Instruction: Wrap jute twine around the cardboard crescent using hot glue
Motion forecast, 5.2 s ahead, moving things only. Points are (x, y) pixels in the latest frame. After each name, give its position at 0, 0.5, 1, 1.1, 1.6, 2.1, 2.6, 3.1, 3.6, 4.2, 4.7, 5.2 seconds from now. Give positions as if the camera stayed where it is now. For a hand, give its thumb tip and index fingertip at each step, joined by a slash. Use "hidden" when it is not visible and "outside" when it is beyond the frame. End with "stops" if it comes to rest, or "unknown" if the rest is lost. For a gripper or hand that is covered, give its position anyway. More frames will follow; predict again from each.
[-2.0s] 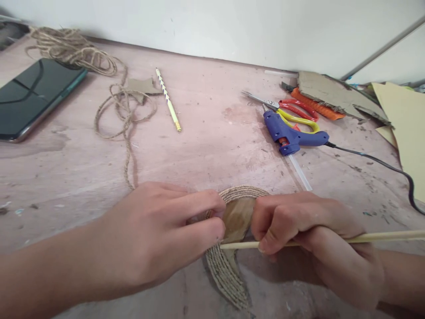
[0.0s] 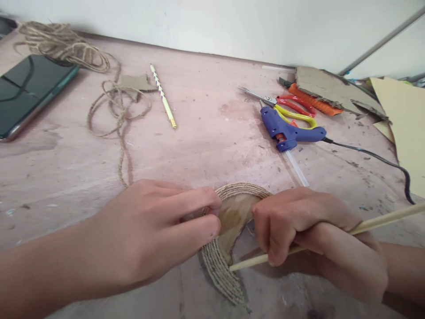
twine-covered cardboard crescent: (225, 229) (225, 228) (225, 224) (230, 231) (236, 249) (234, 245) (235, 219) (231, 217) stops
wooden chopstick: (329, 237) (335, 235) (300, 175) (295, 167) (195, 111) stops
blue hot glue gun: (286, 130) (286, 130) (286, 130) (286, 130) (283, 133) (312, 123) (327, 212) (306, 240) (303, 239) (301, 236) (303, 231) (305, 227)
jute twine: (115, 108) (115, 108) (104, 102) (105, 99) (101, 98) (103, 99) (110, 100) stops
left hand: (209, 224)/(195, 242) (209, 226)/(195, 244) (210, 228)/(211, 216) (205, 229)/(215, 222) (197, 238)/(212, 247) (204, 231)/(204, 235) (189, 225)/(205, 224) (192, 225)/(189, 242) (196, 215)/(180, 243) stops

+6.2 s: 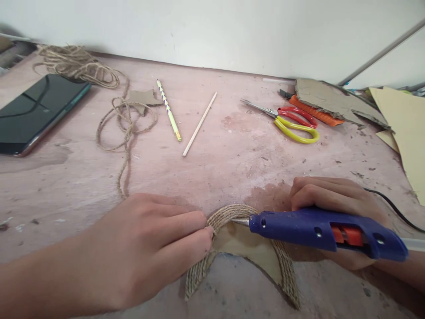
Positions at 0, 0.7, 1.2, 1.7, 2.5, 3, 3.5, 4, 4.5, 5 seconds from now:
twine-covered cardboard crescent: (238, 234) (238, 234) hidden hidden (224, 246) (229, 250) (232, 248) (232, 246) (234, 252) (233, 253)
wooden chopstick: (200, 124) (200, 124) (200, 124) (200, 124) hidden (365, 279) (353, 289) (347, 263) (344, 268) (348, 252)
blue hot glue gun: (324, 232) (337, 231) (313, 176) (280, 160) (281, 154) stops
jute twine: (124, 121) (123, 121) hidden hidden (111, 130) (115, 127) (120, 129) stops
right hand: (314, 241)/(300, 223) (320, 235)/(312, 217) (304, 177)/(294, 168) (251, 132)/(237, 129) (287, 58)/(263, 108) (285, 291)/(325, 318) outside (294, 264)/(314, 315) (290, 260)/(310, 316) (301, 256)/(304, 304)

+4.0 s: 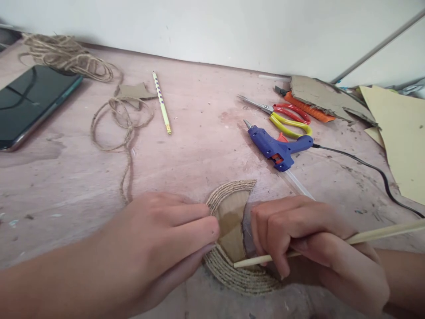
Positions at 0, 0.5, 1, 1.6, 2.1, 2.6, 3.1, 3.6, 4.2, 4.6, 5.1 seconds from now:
twine-covered cardboard crescent: (228, 236) (230, 242) (230, 242) stops
wooden chopstick: (332, 244) (330, 249) (333, 233) (329, 226) (330, 225) (333, 225) (330, 225) (328, 226) (331, 224) (330, 224) (327, 227)
left hand: (210, 235)/(204, 257) (205, 231)/(190, 263) (205, 227)/(196, 259) (215, 231)/(203, 254) (215, 230)/(205, 251) (215, 228)/(206, 247) (214, 227)/(207, 246) (216, 227)/(205, 243) (219, 223)/(210, 232) (218, 219)/(198, 236) (216, 221)/(204, 234)
right hand: (285, 248)/(303, 293) (282, 245)/(300, 294) (292, 239)/(294, 283) (277, 233)/(287, 272) (276, 229)/(283, 272) (276, 224)/(278, 268) (274, 224)/(274, 268) (272, 224)/(270, 267) (272, 221)/(268, 263) (273, 220)/(271, 265) (270, 218)/(266, 262)

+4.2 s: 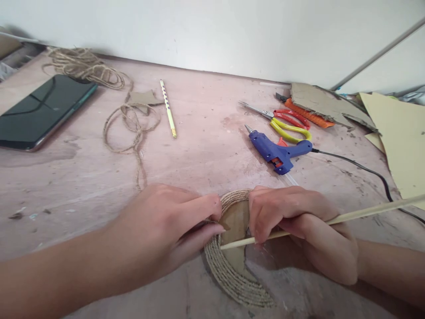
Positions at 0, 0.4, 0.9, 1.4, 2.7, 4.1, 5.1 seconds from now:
twine-covered cardboard crescent: (229, 243) (229, 242) (228, 242) (228, 242) (230, 243) (213, 238) (235, 247)
wooden chopstick: (325, 222) (325, 223) (322, 225) (322, 224) (332, 213) (336, 214) (329, 226)
left hand: (221, 222)/(212, 230) (220, 218)/(200, 234) (218, 220)/(206, 232) (219, 219)/(204, 233) (207, 230)/(218, 231) unknown
right hand: (271, 221)/(267, 260) (272, 220)/(269, 262) (270, 217)/(265, 259) (266, 215)/(262, 255) (281, 214)/(281, 249) (276, 214)/(276, 245) (275, 222)/(275, 266)

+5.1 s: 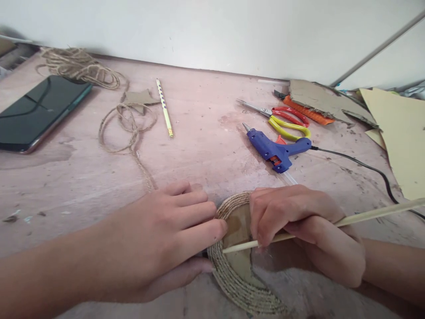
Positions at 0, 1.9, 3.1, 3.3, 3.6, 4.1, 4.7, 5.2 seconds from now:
wooden chopstick: (327, 226) hidden (330, 241) (332, 251) (330, 244) (333, 247) (334, 232) (341, 219)
left hand: (223, 254)/(210, 250) (225, 262)/(218, 232) (226, 247)/(221, 225) (224, 249)/(222, 226) (224, 247)/(222, 225) (224, 247)/(223, 224) (224, 248)/(223, 224) (221, 244)/(224, 224)

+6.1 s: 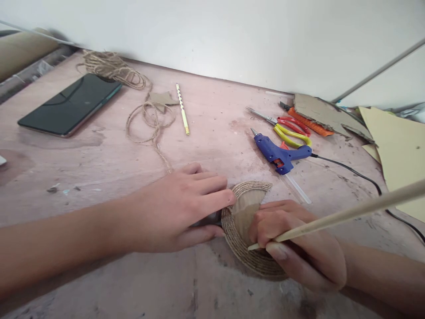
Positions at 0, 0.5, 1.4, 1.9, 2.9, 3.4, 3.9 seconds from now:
wooden chopstick: (337, 218) (335, 269) (343, 277) (352, 260) (371, 221) (332, 279) (332, 287)
left hand: (226, 226)/(229, 212) (227, 225)/(228, 211) (232, 224)/(226, 211) (229, 218)/(226, 212) (232, 229)/(215, 246) (249, 249)/(240, 218) (230, 241)/(229, 229)
right hand: (275, 254)/(269, 264) (279, 265)/(269, 276) (273, 263)/(278, 279) unknown

